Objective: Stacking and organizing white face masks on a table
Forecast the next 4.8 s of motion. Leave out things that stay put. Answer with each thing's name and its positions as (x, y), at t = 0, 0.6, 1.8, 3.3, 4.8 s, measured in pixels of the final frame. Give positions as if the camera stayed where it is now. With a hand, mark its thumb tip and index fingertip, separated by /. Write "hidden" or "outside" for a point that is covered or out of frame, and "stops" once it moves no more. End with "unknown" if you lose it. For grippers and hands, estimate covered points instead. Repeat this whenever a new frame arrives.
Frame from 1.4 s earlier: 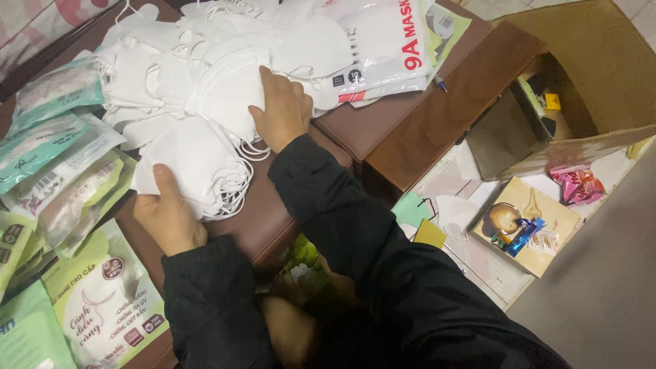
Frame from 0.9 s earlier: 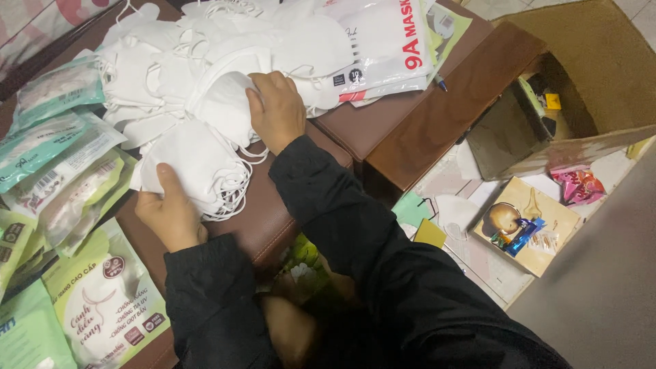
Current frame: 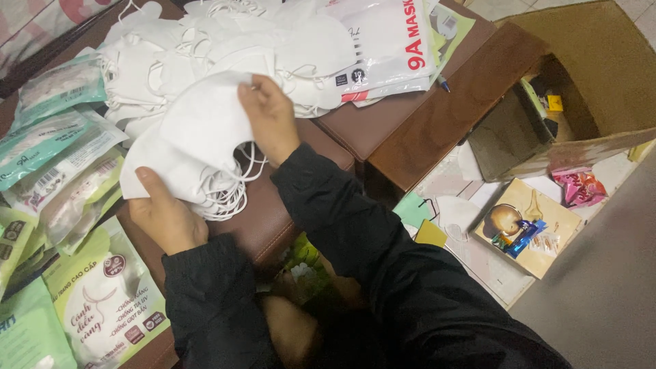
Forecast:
white folded face mask: (208, 118) (184, 156) (174, 152) hidden hidden
white folded face mask: hidden (244, 90) (234, 92) (185, 154) (185, 153)
left hand: (141, 166)/(143, 156) (139, 162)/(155, 145) (172, 170)/(164, 159) (177, 159)/(169, 156) (178, 172)/(173, 158)
right hand: (245, 87)/(241, 78) (184, 139)/(195, 95) (251, 109)/(264, 65) (209, 129)/(206, 118) (255, 101)/(265, 59)

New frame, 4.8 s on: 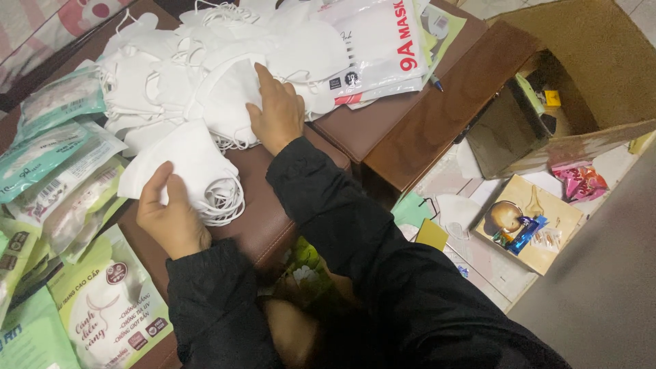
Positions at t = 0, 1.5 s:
white folded face mask: (228, 97) (184, 163)
left hand: (175, 178)/(169, 165) (158, 174)/(157, 166)

